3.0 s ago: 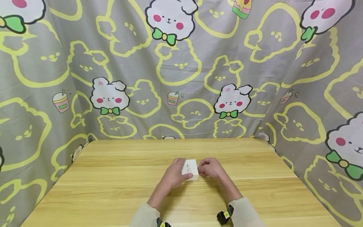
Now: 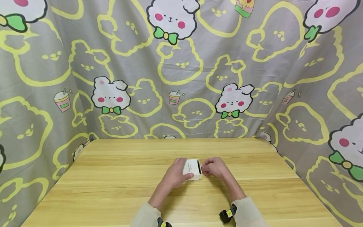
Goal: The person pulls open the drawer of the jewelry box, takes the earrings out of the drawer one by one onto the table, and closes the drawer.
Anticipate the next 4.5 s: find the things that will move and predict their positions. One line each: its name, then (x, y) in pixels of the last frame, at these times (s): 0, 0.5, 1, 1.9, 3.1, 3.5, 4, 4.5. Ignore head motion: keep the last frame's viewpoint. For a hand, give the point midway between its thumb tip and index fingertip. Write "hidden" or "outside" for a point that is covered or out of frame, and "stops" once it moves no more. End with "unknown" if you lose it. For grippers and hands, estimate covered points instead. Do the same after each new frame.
right hand: (203, 170) (204, 170) (204, 170) (205, 170) (208, 170) (209, 170) stops

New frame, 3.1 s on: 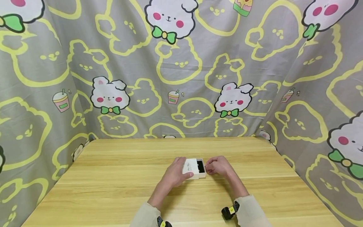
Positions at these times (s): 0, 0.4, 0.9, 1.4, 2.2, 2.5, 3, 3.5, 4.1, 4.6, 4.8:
right hand: (207, 169) (208, 169) (209, 168) (210, 168) (211, 168) (211, 168) (211, 167) (213, 163) (209, 160) (205, 162) (204, 162)

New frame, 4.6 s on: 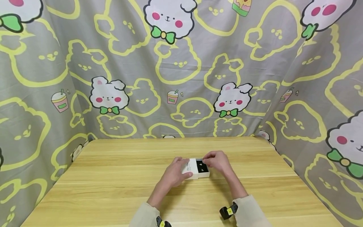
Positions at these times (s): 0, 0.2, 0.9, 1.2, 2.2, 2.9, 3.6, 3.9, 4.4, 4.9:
right hand: (204, 162) (204, 162) (201, 165) (200, 166) (201, 167) (201, 167) stops

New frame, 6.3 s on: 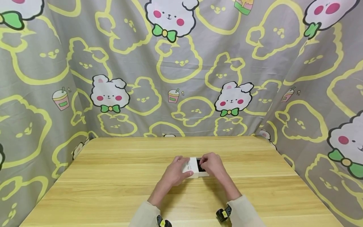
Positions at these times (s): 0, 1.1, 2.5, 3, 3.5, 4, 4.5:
small silver earring: (200, 164) (207, 159) (216, 160) (218, 162) (219, 163) stops
right hand: (203, 167) (210, 161) (219, 162) (221, 164) stops

